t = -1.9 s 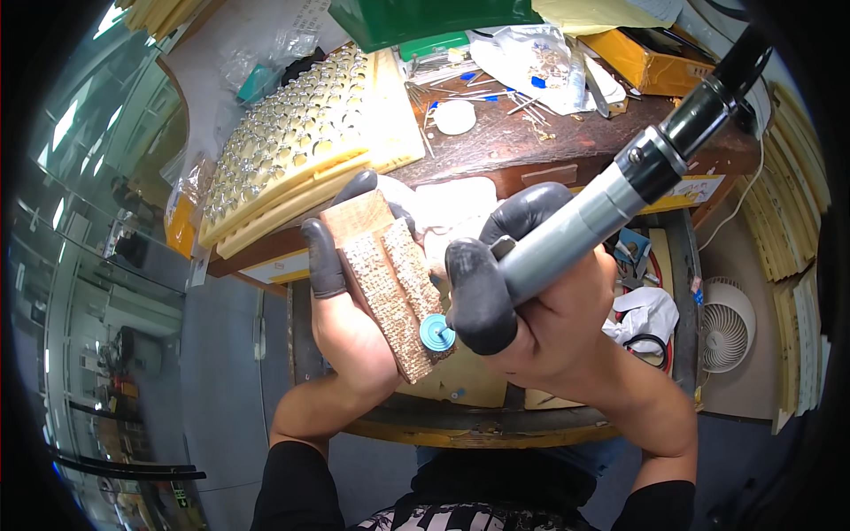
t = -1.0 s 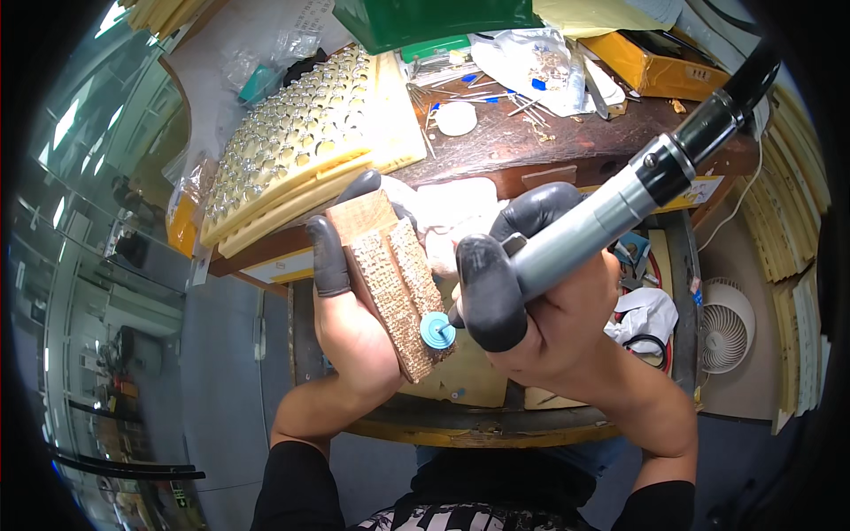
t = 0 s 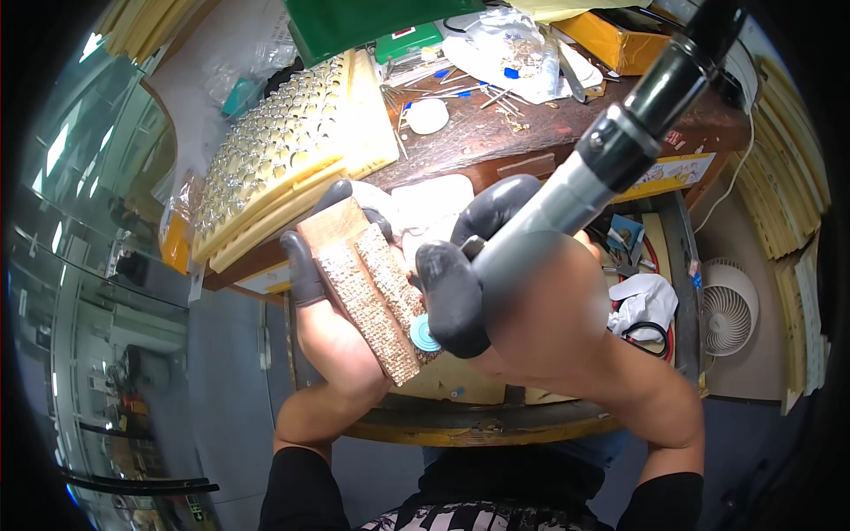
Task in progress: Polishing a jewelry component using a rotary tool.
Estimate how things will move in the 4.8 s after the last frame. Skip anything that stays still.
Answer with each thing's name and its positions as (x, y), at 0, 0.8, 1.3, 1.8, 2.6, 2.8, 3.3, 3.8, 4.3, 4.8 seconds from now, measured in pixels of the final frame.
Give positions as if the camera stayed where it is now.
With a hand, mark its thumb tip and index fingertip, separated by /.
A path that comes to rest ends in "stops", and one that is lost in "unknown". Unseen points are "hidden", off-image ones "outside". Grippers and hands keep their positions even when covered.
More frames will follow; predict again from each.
gray rotary tool with blue polishing disc: (567, 200) (577, 202) (583, 204) (594, 207) (585, 207) (579, 210) (577, 210) (574, 210) (567, 208) (578, 206)
right hand: (422, 266)/(457, 253) (439, 258)/(463, 236) (445, 247)/(463, 236) (449, 252)/(468, 233) (448, 256)/(465, 232) (442, 256)/(461, 234) (435, 259)/(456, 248) (436, 260)/(452, 243) (430, 267)/(450, 247) (428, 270)/(453, 256)

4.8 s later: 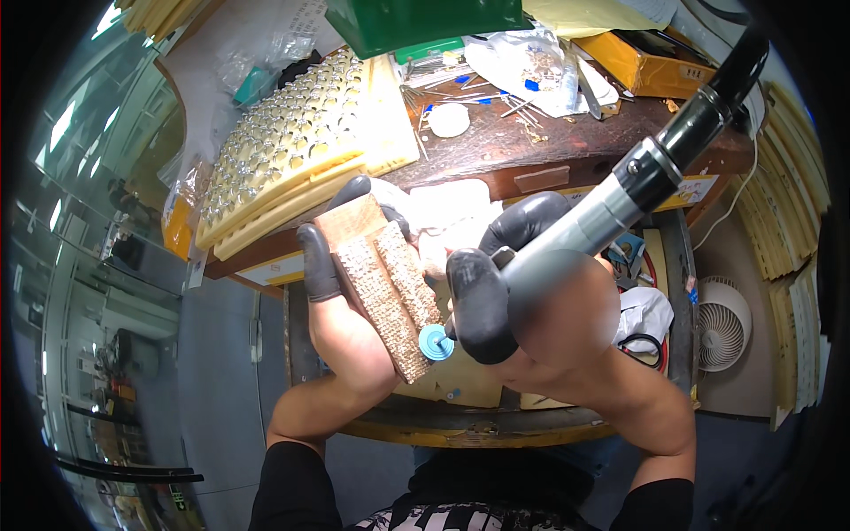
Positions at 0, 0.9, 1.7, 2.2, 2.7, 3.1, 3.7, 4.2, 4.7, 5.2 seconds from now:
gray rotary tool with blue polishing disc: (595, 218) (597, 231) (594, 234) (590, 233) (594, 232) (589, 232) (584, 234) (592, 230) (590, 231) (602, 228)
right hand: (449, 270)/(473, 258) (453, 269)/(473, 258) (457, 276)/(480, 268) (453, 275)/(476, 265) (454, 272)/(477, 262) (451, 274)/(476, 269) (445, 281)/(473, 260) (455, 275)/(481, 258) (458, 275)/(482, 257) (463, 267)/(488, 249)

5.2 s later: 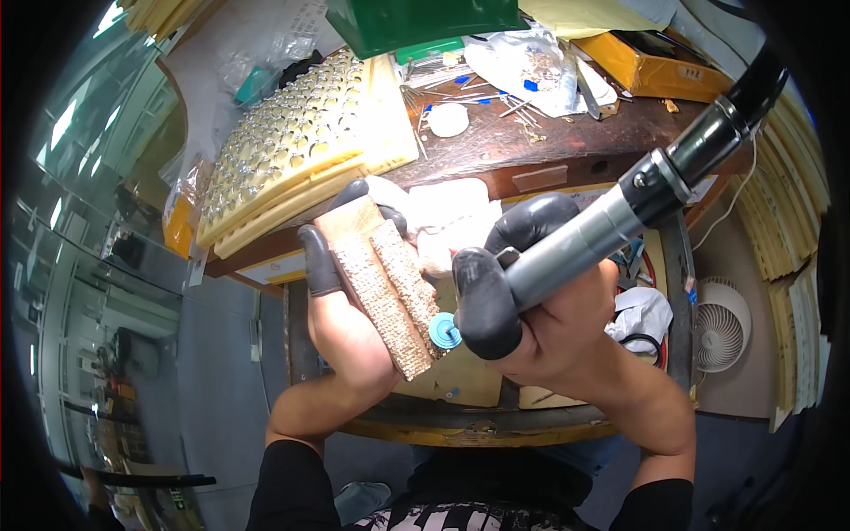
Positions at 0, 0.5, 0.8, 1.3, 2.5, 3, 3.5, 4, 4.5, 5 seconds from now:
left hand: (288, 233)/(356, 185) (285, 234)/(356, 185) (289, 234)/(357, 187) (286, 233)/(362, 186) (275, 242)/(375, 210) (274, 242)/(377, 213) (270, 242)/(374, 211) stops

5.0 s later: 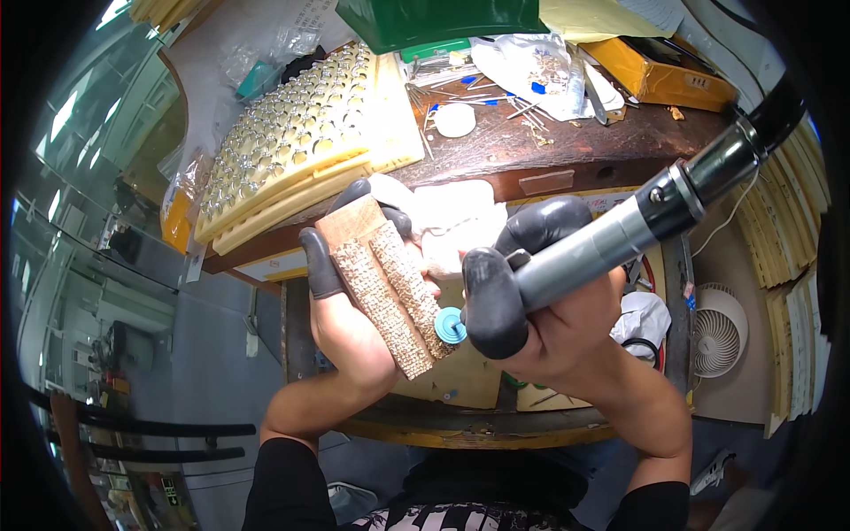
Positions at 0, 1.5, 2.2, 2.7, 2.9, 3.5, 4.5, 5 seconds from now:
left hand: (277, 238)/(376, 207) (278, 238)/(380, 207) (278, 239)/(377, 205) (278, 240)/(376, 207) (277, 241)/(376, 207) (276, 242)/(377, 208) (281, 239)/(371, 194) (292, 236)/(362, 185)
right hand: (472, 261)/(490, 247) (471, 264)/(483, 261) (472, 263)/(489, 263) (474, 263)/(490, 261) (472, 263)/(488, 261) (478, 259)/(492, 263) (475, 267)/(483, 267) (473, 270)/(485, 265)

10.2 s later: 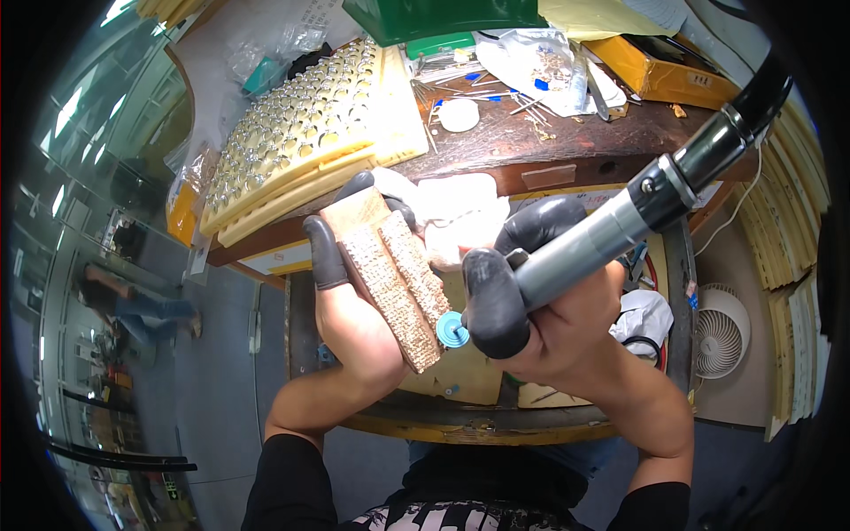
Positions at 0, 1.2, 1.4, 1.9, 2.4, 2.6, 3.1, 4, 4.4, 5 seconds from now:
gray rotary tool with blue polishing disc: (607, 230) (604, 230) (602, 229) (599, 232) (594, 229) (593, 229) (599, 223) (622, 220) (633, 223) (632, 223)
left hand: (299, 222)/(375, 176) (294, 222)/(366, 174) (295, 222)/(366, 174) (293, 222)/(365, 174) (298, 219)/(370, 172) (295, 220)/(368, 175) (293, 224)/(365, 177) (296, 228)/(386, 198) (314, 230)/(381, 191) (310, 228)/(367, 177)
right hand: (468, 258)/(495, 252) (465, 269)/(486, 254) (462, 268)/(484, 257) (461, 266)/(484, 258) (458, 267)/(487, 264) (456, 268)/(483, 260) (470, 263)/(491, 256) (499, 257)/(514, 238) (495, 266)/(508, 241) (484, 282)/(491, 254)

